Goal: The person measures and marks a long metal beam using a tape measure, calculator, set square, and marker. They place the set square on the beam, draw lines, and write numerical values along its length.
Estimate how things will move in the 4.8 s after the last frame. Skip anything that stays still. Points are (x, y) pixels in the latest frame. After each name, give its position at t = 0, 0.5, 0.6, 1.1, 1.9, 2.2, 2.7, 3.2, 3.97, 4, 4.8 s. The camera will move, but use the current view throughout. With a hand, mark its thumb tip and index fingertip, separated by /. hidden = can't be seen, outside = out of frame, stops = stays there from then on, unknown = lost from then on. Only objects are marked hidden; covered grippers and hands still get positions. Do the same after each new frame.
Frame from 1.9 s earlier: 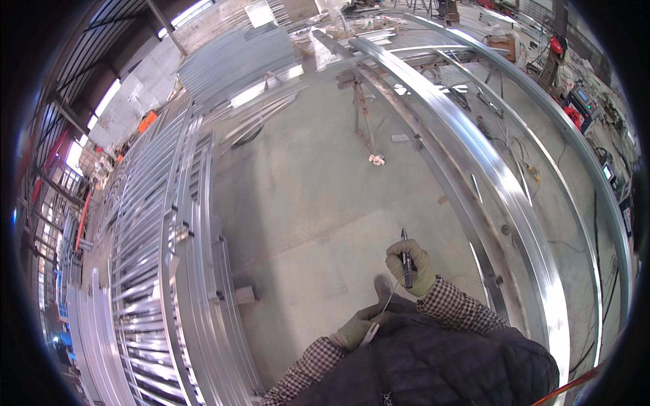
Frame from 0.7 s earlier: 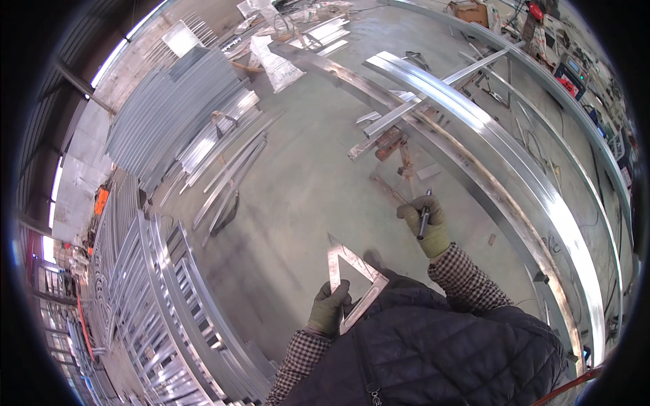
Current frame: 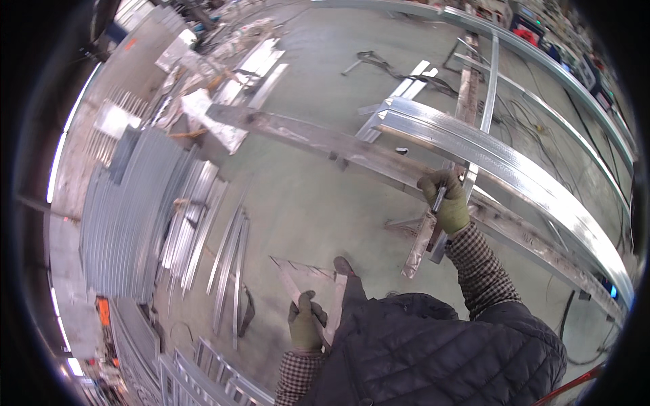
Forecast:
metal triangular set square: (316, 291) (332, 127) (343, 123) (375, 115) (381, 114) (388, 124) (411, 133) (412, 132) (418, 135) stops
black marker pen: (441, 197) (463, 143) (465, 134) (454, 139) (455, 139) (454, 138) (467, 146) (467, 144) (467, 148) (468, 148) (474, 143)
left hand: (305, 292)/(312, 292) (320, 123)/(327, 129) (334, 113)/(341, 120) (361, 111)/(372, 118) (366, 106)/(376, 117) (382, 105)/(384, 116) (400, 124)/(403, 112) (400, 131)/(405, 115) (398, 165)/(414, 147) stops
right hand: (419, 186)/(427, 181) (450, 137)/(458, 132) (451, 128)/(460, 123) (442, 135)/(450, 128) (443, 135)/(451, 129) (444, 133)/(450, 127) (456, 139)/(463, 132) (457, 138)/(463, 131) (455, 140)/(463, 133) (455, 140)/(463, 133) (466, 129)/(467, 126)

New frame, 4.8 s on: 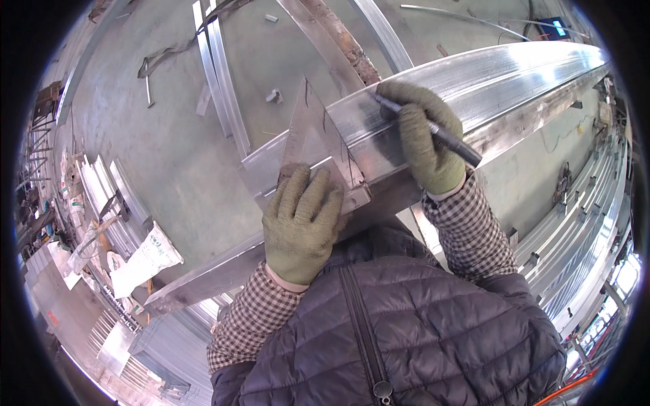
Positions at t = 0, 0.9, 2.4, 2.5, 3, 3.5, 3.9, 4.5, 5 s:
metal triangular set square: (319, 150) (323, 148) (316, 155) (319, 152) (384, 114) (384, 112) stops
black marker pen: (427, 127) (386, 118) (479, 134) (489, 124) (487, 112) (477, 109) (451, 94) (457, 106) (477, 146)
left hand: (342, 214)/(338, 187) (343, 219)/(341, 187) (333, 219)/(330, 191) (336, 216)/(335, 190) (400, 184)/(404, 152) (393, 185)/(401, 152) (395, 184)/(403, 153) (395, 185)/(403, 154) (395, 179)/(399, 150)
right hand: (396, 110)/(385, 90) (346, 113)/(347, 102) (451, 119)/(449, 108) (465, 108)/(464, 97) (469, 94)/(469, 83) (453, 92)/(451, 80) (432, 82)/(427, 72) (438, 94)/(433, 83) (458, 141)/(453, 129)

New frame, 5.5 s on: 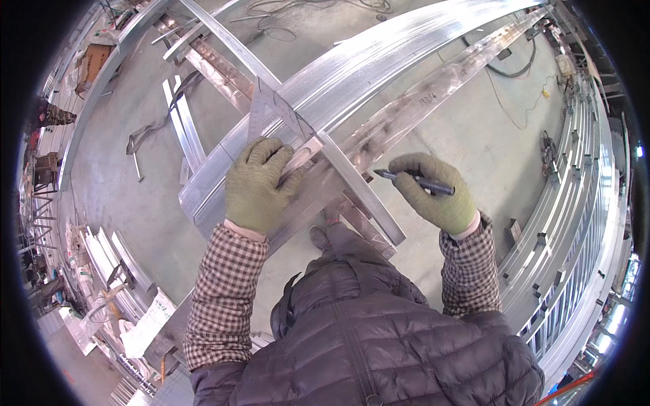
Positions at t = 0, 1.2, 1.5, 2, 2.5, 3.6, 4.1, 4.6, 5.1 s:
metal triangular set square: (276, 124) (318, 90) (325, 93) (329, 94) (331, 92) (329, 92) (371, 63) stops
black marker pen: (415, 182) (493, 130) (463, 87) (384, 60) (367, 52) (428, 60) (443, 41) (433, 37) (409, 32)
left hand: (297, 173)/(288, 151) (338, 133)/(327, 112) (346, 139)/(333, 112) (353, 147)/(339, 112) (357, 148)/(342, 113) (353, 145)/(338, 114) (396, 114)/(389, 78) stops
right hand: (398, 178)/(394, 169) (484, 131)/(477, 122) (452, 91)/(440, 79) (370, 65)/(357, 56) (351, 56)/(342, 50) (414, 63)/(403, 56) (433, 39)/(423, 34) (420, 36)/(410, 29) (396, 31)/(387, 26)

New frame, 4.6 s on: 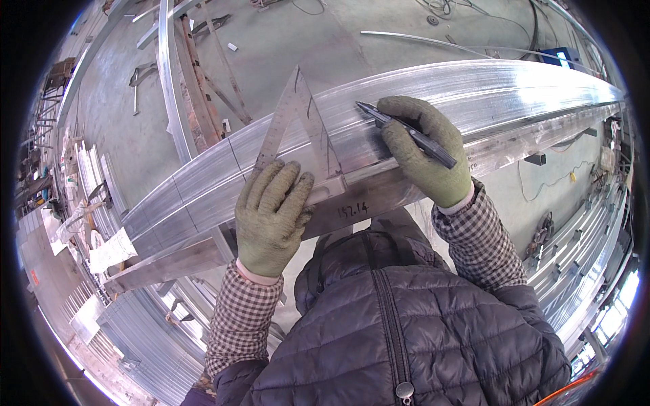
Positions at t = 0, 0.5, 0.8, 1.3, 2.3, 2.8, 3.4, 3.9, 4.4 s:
metal triangular set square: (303, 139) (303, 138) (306, 137) (306, 136) (375, 113) (369, 116) (376, 111) (377, 107) (410, 103)
black marker pen: (408, 133) (371, 113) (365, 109) (373, 142) (483, 125) (462, 111) (437, 91) (465, 157) (514, 131)
left hand: (309, 211)/(309, 177) (308, 213)/(310, 177) (309, 215)/(312, 177) (312, 211)/(312, 177) (378, 183)/(386, 149) (376, 192)/(384, 153) (377, 187)/(389, 149) (378, 182)/(387, 148) (412, 168)/(420, 138)
right hand: (382, 128)/(380, 105) (344, 111)/(343, 91) (337, 109)/(337, 90) (349, 143)/(345, 121) (468, 120)/(462, 101) (446, 107)/(437, 87) (420, 90)/(412, 73) (447, 157)/(438, 138) (500, 125)/(495, 109)

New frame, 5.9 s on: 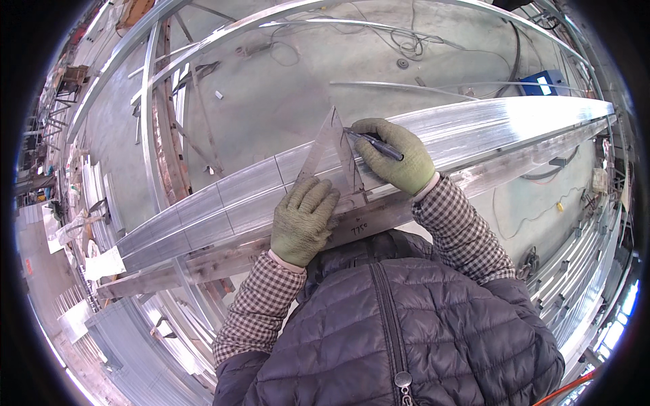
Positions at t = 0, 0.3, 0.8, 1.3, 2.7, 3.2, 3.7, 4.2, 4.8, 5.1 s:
metal triangular set square: (332, 162) (334, 162) (331, 163) (384, 144) (385, 146) (387, 147) (387, 145) (388, 146) (418, 136) (433, 131)
black marker pen: (375, 145) (386, 163) (425, 190) (460, 156) (437, 139) (436, 137) (430, 132) (443, 159) (493, 158) (501, 148)
left hand: (331, 222)/(336, 192) (333, 220)/(336, 193) (334, 216)/(334, 194) (386, 200)/(392, 175) (386, 200)/(390, 175) (392, 198)/(390, 175) (386, 197)/(392, 173) (392, 197)/(391, 175) (418, 186)/(419, 164) (437, 176)/(437, 155)
right hand: (357, 143)/(355, 131) (367, 164)/(365, 152) (408, 188)/(405, 175) (446, 153)/(441, 139) (424, 135)/(418, 125) (421, 132)/(418, 122) (417, 128)/(413, 120) (430, 157)/(424, 147) (479, 154)/(475, 144) (493, 143)/(488, 132)

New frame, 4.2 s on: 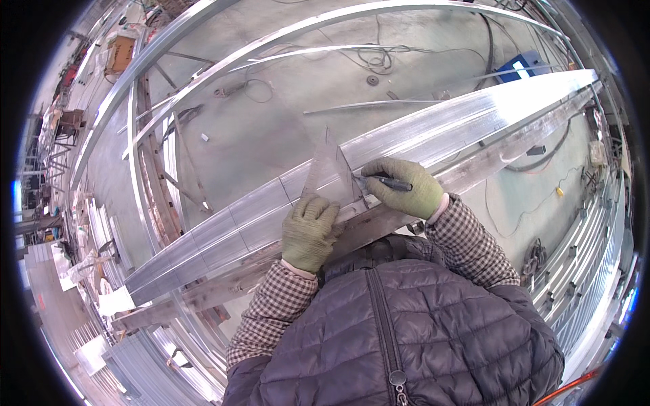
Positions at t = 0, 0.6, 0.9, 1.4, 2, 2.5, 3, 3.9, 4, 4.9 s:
metal triangular set square: (331, 179) (358, 163) (375, 154) (374, 155) (378, 155) (378, 155) (418, 136) (422, 136) stops
black marker pen: (385, 182) (442, 169) (453, 155) (441, 151) (412, 133) (445, 181) (483, 147) (459, 121) (455, 118) (489, 165)
left hand: (342, 225)/(337, 206) (366, 212)/(362, 191) (386, 198)/(382, 178) (386, 200)/(380, 181) (387, 200)/(385, 179) (384, 204)/(385, 179) (426, 181)/(422, 161) (433, 179)/(429, 159) stops
right hand: (368, 183)/(365, 173) (423, 169)/(420, 158) (441, 152)/(435, 141) (430, 149)/(423, 138) (399, 134)/(394, 124) (433, 187)/(426, 174) (473, 147)/(466, 138) (451, 120)/(442, 114) (446, 117)/(438, 110) (480, 165)/(472, 155)

